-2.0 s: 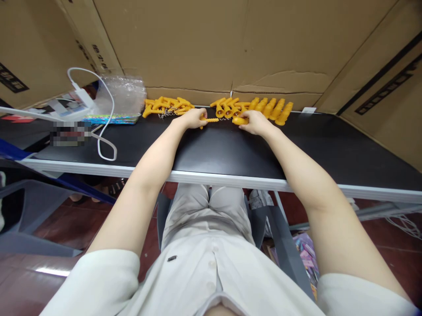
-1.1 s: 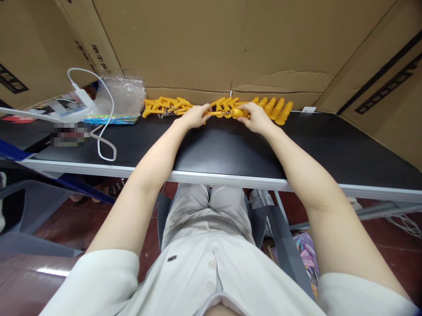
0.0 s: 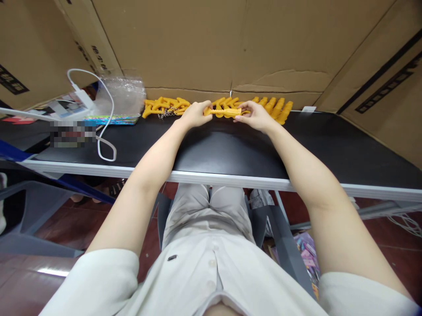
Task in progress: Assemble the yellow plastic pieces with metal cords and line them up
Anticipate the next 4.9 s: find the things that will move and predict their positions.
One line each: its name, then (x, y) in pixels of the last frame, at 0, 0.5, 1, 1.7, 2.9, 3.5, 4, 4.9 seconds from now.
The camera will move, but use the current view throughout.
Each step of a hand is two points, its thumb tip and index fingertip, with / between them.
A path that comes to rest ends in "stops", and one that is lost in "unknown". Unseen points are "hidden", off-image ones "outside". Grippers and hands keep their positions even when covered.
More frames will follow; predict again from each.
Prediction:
right hand: (229, 119)/(236, 111) (229, 113)/(238, 111) (230, 112)/(237, 109) (229, 110)/(238, 111) (237, 95)/(233, 118) (237, 101)/(236, 121) (229, 114)/(235, 113) (231, 126)/(232, 107)

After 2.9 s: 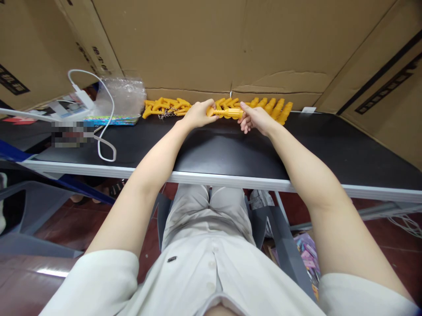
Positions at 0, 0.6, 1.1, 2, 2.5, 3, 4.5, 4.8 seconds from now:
yellow T-handle plunger: (216, 112) (215, 113) (214, 113) (214, 114) (213, 113) (213, 113) (222, 87) (213, 93)
yellow plastic barrel: (233, 113) (232, 114) (230, 114) (231, 114) (230, 114) (231, 113) (228, 100) hidden
left hand: (214, 119)/(214, 111) (213, 119)/(213, 112) (212, 119)/(211, 112) (212, 119)/(212, 113) (212, 119)/(211, 112) (211, 119)/(212, 112) (203, 117)/(206, 108) (200, 115)/(201, 109)
right hand: (237, 96)/(233, 119) (237, 102)/(236, 121) (229, 115)/(235, 113) (232, 127)/(232, 108) (230, 121)/(231, 111) (229, 119)/(232, 112) (223, 104)/(218, 95) (215, 106)/(209, 103)

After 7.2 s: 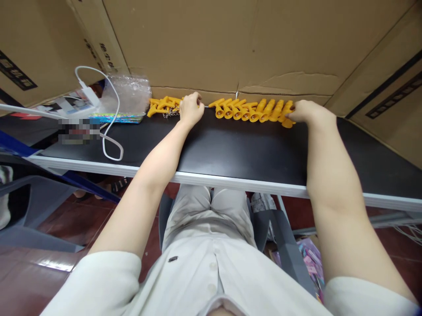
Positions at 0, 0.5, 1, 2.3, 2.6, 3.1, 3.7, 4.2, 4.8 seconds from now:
yellow plastic barrel: (289, 118) (284, 117) (263, 121) (249, 124) (249, 124) (249, 124) (249, 124) (248, 120) (243, 119)
yellow T-handle plunger: hidden hidden hidden hidden hidden hidden (194, 107) (210, 112) (212, 113)
metal coil spring: hidden hidden hidden hidden hidden (195, 101) (198, 102) (225, 114) (227, 117)
left hand: (200, 105)/(203, 99) (193, 106)/(199, 100) (188, 120)/(190, 114) (183, 115)/(181, 110) (178, 112)/(179, 107) (195, 107)/(200, 103) (192, 112)/(196, 107) (205, 115)/(208, 108) (207, 116)/(210, 110)
right hand: (287, 119)/(289, 113) (280, 114)/(281, 112) (258, 119)/(261, 116) (244, 122)/(245, 117) (244, 122)/(246, 117) (246, 122)/(246, 118) (246, 124)/(247, 118) (249, 127)/(244, 119) (244, 125)/(240, 118)

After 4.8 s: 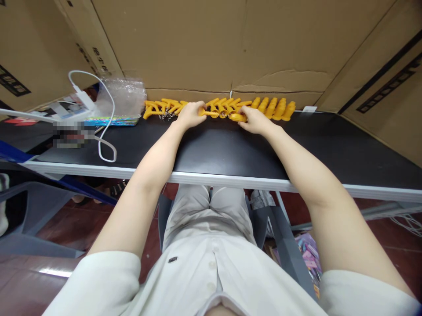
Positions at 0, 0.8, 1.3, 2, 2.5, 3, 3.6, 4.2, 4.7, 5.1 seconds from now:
yellow plastic barrel: (237, 118) (229, 114) stops
right hand: (239, 123)/(235, 117) (228, 123)/(229, 109) (229, 105)/(233, 118) (228, 107)/(234, 114) (232, 99)/(232, 117) (228, 117)/(237, 111) (231, 121)/(234, 108) (230, 121)/(234, 109) (229, 108)/(236, 115) (231, 104)/(235, 116)

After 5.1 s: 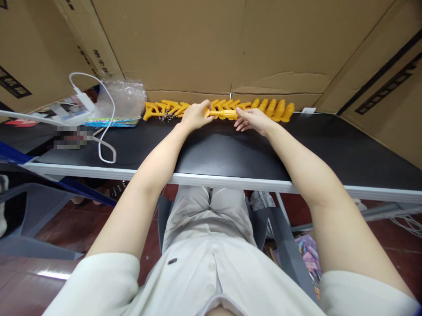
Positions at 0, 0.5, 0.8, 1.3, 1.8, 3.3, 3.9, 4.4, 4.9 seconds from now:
yellow plastic barrel: (229, 114) (229, 114) (229, 114) (229, 114) (234, 108) hidden (205, 112) hidden hidden
yellow T-handle plunger: (213, 113) (213, 113) (213, 113) (213, 113) (217, 116) (208, 101) (204, 104) stops
left hand: (210, 118)/(211, 109) (210, 118)/(210, 110) (210, 119)/(211, 110) (210, 119)/(210, 110) (211, 118)/(211, 96) (194, 121)/(189, 108) (194, 121)/(189, 108) (187, 119)/(183, 111) (179, 109)/(177, 102)
right hand: (230, 106)/(234, 117) (228, 115)/(232, 109) (229, 116)/(233, 111) (230, 115)/(233, 111) (234, 105)/(239, 103) (207, 114)/(202, 112) (203, 115)/(199, 114) (202, 117)/(201, 120) (202, 118)/(202, 120)

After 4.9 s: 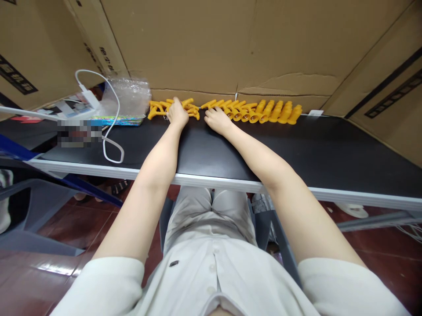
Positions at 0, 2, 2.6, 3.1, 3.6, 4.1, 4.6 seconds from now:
yellow T-handle plunger: (173, 102) (185, 92) (192, 98) (194, 99) (197, 100) (207, 103) (208, 103)
yellow plastic barrel: (295, 114) (295, 114) (295, 116) (298, 113) (261, 100) (234, 116) (234, 116)
metal coil spring: hidden (193, 120) (200, 120) (207, 116) (214, 112) (222, 113) (223, 111)
left hand: (184, 109)/(182, 101) (200, 80)/(195, 96) (202, 99)/(198, 101) unknown
right hand: (207, 118)/(206, 120) (296, 117)/(306, 109) (287, 122)/(292, 117) (294, 122)/(300, 114) (260, 109)/(259, 100) (233, 123)/(229, 116) (227, 124)/(229, 116)

